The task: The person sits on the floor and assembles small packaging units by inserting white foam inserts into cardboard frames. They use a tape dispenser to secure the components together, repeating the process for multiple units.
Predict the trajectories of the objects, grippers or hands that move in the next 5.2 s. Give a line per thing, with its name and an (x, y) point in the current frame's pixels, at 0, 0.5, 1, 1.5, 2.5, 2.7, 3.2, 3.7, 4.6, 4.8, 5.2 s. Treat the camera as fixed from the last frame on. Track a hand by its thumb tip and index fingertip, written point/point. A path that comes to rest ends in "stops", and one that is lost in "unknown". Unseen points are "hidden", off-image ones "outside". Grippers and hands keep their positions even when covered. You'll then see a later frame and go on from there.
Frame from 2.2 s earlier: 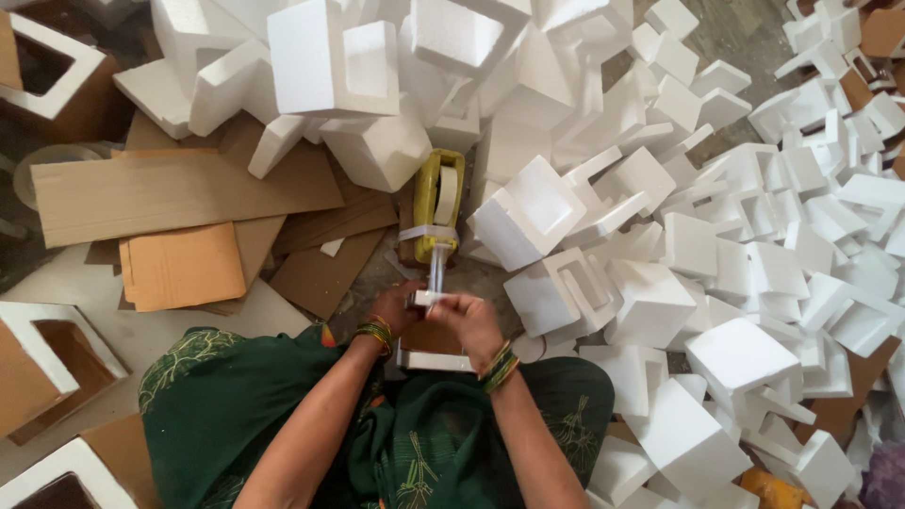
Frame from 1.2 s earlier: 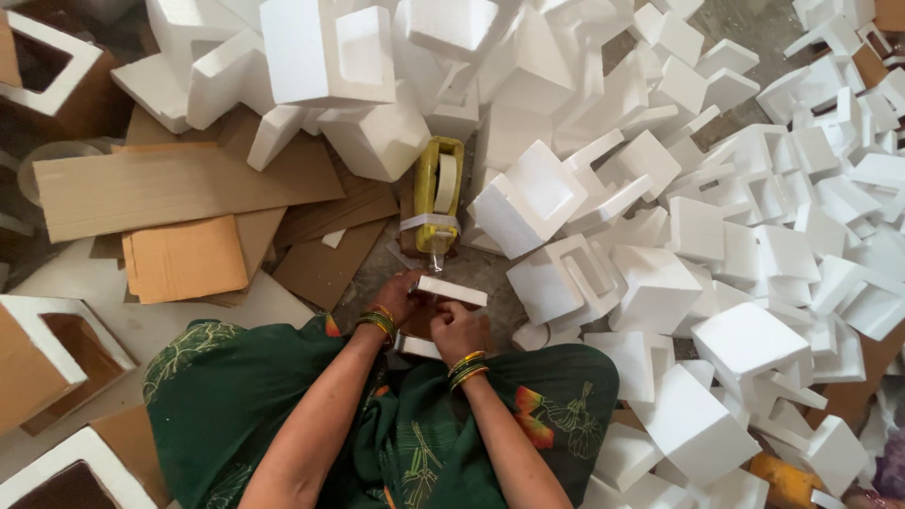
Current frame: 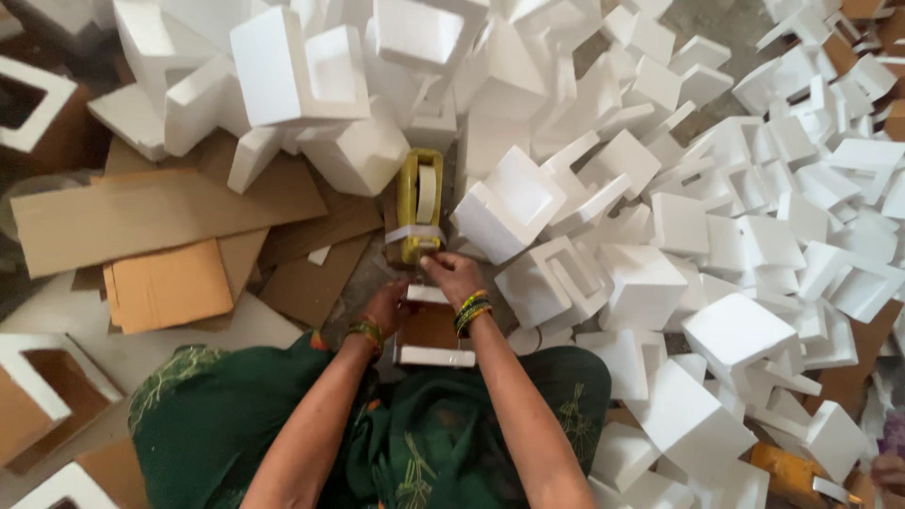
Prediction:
white foam U-insert wrapped in cardboard: (436, 328) (430, 327) (427, 325) (410, 341) (402, 301) (401, 298) (423, 312) (416, 335) (432, 484) (373, 351) hidden
left hand: (406, 305)/(413, 279) (415, 305)/(397, 264) (401, 306)/(411, 282) (383, 334)/(376, 314) (382, 330)/(373, 322) (386, 328)/(382, 324) (397, 344)/(378, 314) (385, 369)/(362, 342) (399, 444)/(422, 416) (341, 368)/(328, 320) (286, 252)/(314, 203)
right hand: (424, 262)/(432, 262) (416, 272)/(424, 277) (417, 304)/(417, 282) (405, 316)/(402, 275) (397, 371)/(396, 368) (405, 350)/(404, 342) (462, 287)/(449, 280) (411, 271)/(405, 282) (440, 407)/(418, 401) (417, 354)/(410, 355) (404, 352)/(401, 348)

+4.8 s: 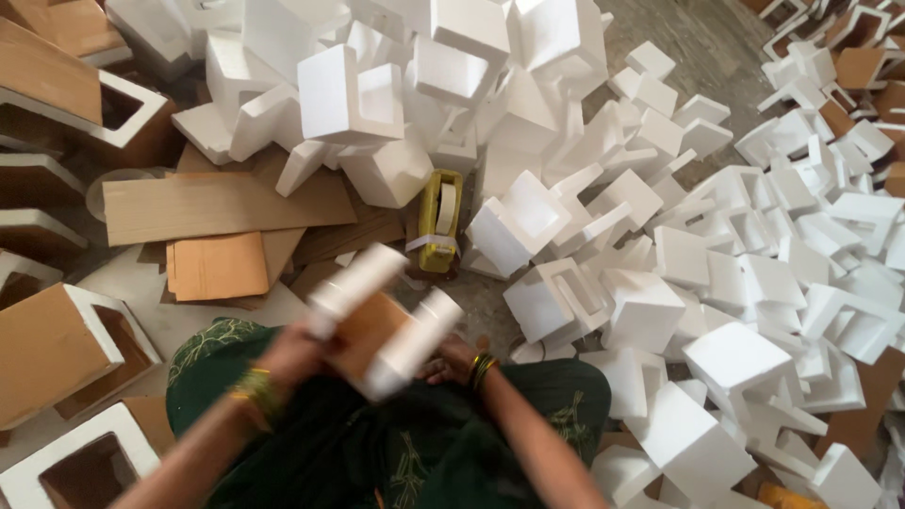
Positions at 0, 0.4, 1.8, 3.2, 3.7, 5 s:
white U-shaped foam insert: (351, 96) (351, 96) (447, 297) (425, 310) hidden (415, 293)
white U-shaped foam insert: (283, 136) (283, 136) (317, 181) stops
short orange-brown cardboard strip: (219, 264) (219, 264) (219, 264) (368, 272) (419, 305) (417, 326)
left hand: (353, 336)/(344, 298) (313, 233)/(337, 192) (362, 229)/(360, 225) (326, 228)/(335, 232) (382, 260)/(383, 263) (393, 298)/(381, 289)
right hand: (423, 346)/(416, 349) (411, 349)/(409, 347) (468, 320)/(477, 318) (434, 300)/(431, 273) (449, 276)/(437, 277) (422, 299)/(433, 300)

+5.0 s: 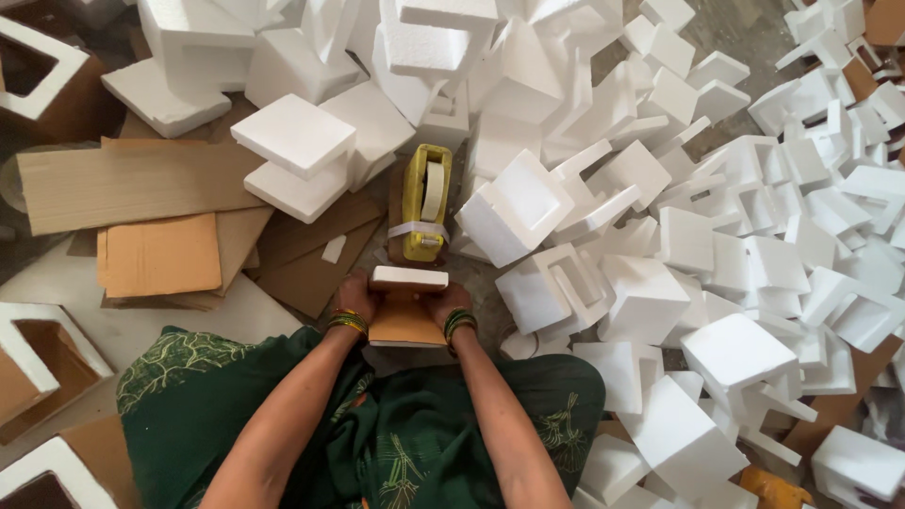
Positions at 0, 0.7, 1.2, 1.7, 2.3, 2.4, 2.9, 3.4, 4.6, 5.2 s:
white U-shaped foam insert: (296, 154) (296, 154) (296, 154) (296, 154) (296, 154) (296, 154) (296, 154) (296, 154) (280, 129) (258, 122)
short orange-brown cardboard strip: (407, 317) (405, 302) (408, 309) (406, 307) (408, 315) (407, 320) (408, 313) (418, 307) stops
long brown cardboard strip: (153, 184) (153, 184) (153, 184) (153, 184) (153, 184) (153, 184) (153, 184) (153, 184) (153, 184) (257, 208)
left hand: (384, 292)/(371, 282) (380, 300)/(369, 290) (374, 292)/(377, 277) (381, 287)/(385, 281) (383, 292)/(378, 290) (381, 293)/(376, 286) (414, 302)/(401, 233) (404, 284)/(404, 257) (291, 207)/(276, 196) (233, 187)/(242, 183)
right hand: (416, 297)/(428, 295) (417, 320)/(441, 308) (423, 294)/(443, 281) (425, 302)/(448, 304) (422, 305)/(442, 291) (421, 302)/(444, 286) (425, 301)/(433, 290) (400, 352)/(417, 322) (406, 344)/(402, 327) (418, 348)/(406, 322)

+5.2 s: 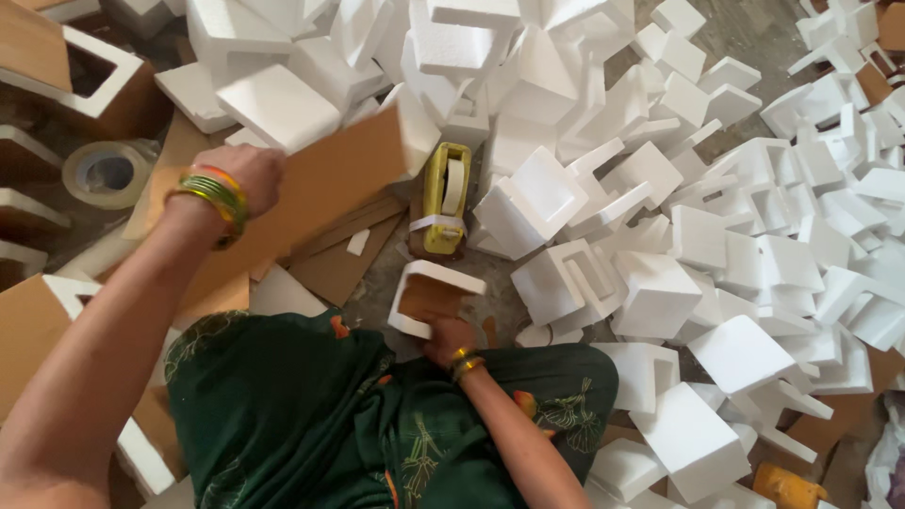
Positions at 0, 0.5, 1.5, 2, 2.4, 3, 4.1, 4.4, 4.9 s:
white U-shaped foam insert: (431, 298) (611, 311) (543, 278) (470, 288) (442, 296) (437, 290) (434, 319) (435, 323) (422, 301)
short orange-brown cardboard strip: (431, 298) (623, 317) (557, 278) (474, 287) (449, 294) (437, 290) (436, 322) (436, 328) (423, 302)
long brown cardboard strip: (283, 205) (413, 319) (425, 306) (426, 308) (424, 304) (453, 289) (453, 289) (453, 290) (424, 306)
left hand: (262, 185)/(269, 182) (412, 302)/(411, 319) (378, 318)/(370, 312) (391, 308)/(374, 296) (393, 303)/(374, 306) (400, 268)/(409, 299) (415, 343)/(411, 343) (416, 345)/(412, 343) (413, 321)/(411, 319)
right hand: (432, 339)/(420, 315) (560, 345)/(586, 337) (501, 301)/(523, 293) (433, 317)/(448, 292) (408, 318)/(428, 301) (397, 290)/(412, 293) (480, 265)/(479, 256) (474, 268)/(480, 261) (426, 295)/(432, 273)

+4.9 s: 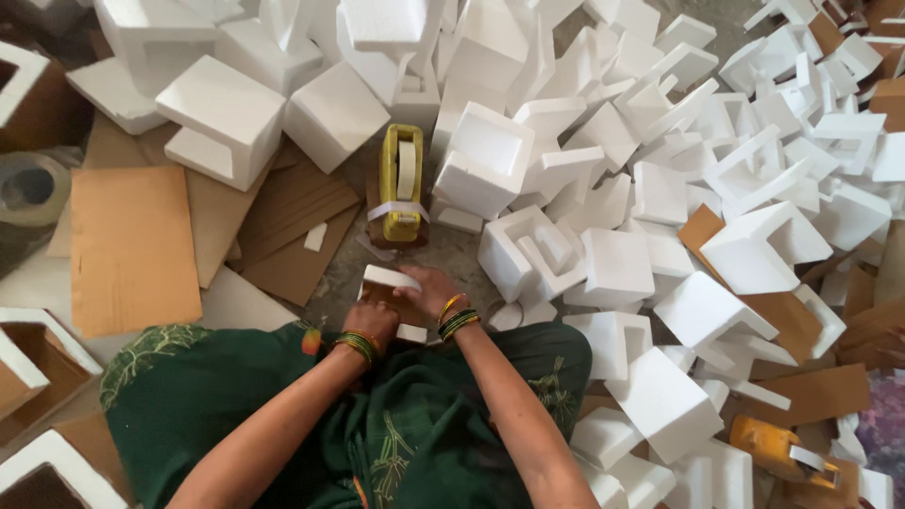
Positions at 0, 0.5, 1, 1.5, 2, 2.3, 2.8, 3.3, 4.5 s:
white U-shaped foam insert: (393, 301) (382, 279) (391, 273) stops
short orange-brown cardboard strip: (394, 303) (390, 284) (400, 275) (398, 277) (397, 276) (398, 276) (399, 280) (399, 277) (400, 273)
long brown cardboard strip: (394, 307) (383, 288) (393, 286) stops
left hand: (386, 323)/(385, 320) (381, 284)/(383, 261) (384, 291)/(385, 277) (393, 296)/(392, 257) (389, 310)/(379, 279) (398, 309)/(394, 277) (389, 309)/(381, 282) (392, 307)/(379, 260) (396, 313)/(385, 270)
right hand: (395, 295)/(400, 271) (387, 262)/(384, 238) (464, 283)/(447, 274) (406, 312)/(404, 286) (422, 276)/(441, 239) (409, 262)/(421, 242) (409, 264)/(418, 244) (415, 223)/(418, 223) (406, 264)/(423, 248)

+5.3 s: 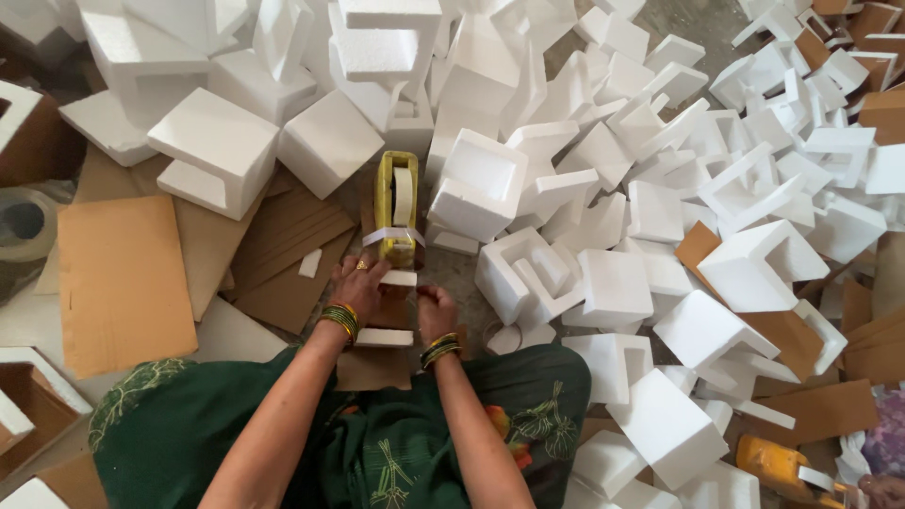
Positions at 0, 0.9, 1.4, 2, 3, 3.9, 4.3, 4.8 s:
white U-shaped foam insert: (386, 308) (384, 306) (384, 312) (381, 307) (408, 311) (401, 317) stops
short orange-brown cardboard strip: (393, 308) (390, 306) (392, 313) (389, 308) (407, 312) (390, 318) (387, 325) (398, 323)
long brown cardboard strip: (379, 342) (379, 342) (379, 348) (374, 343) (398, 345) (394, 352) stops
left hand: (375, 289)/(388, 263) (377, 289)/(392, 266) (394, 294)/(387, 265) (394, 291)/(384, 265) (374, 292)/(379, 267) (366, 301)/(379, 274) (377, 307)/(379, 278) (386, 302)/(380, 274)
right hand: (419, 293)/(418, 290) (406, 310)/(407, 305) (425, 300)/(428, 270) (401, 261)/(400, 264) (429, 295)/(428, 288) (395, 318)/(396, 318) (398, 318)/(400, 311) (391, 269)/(397, 272)

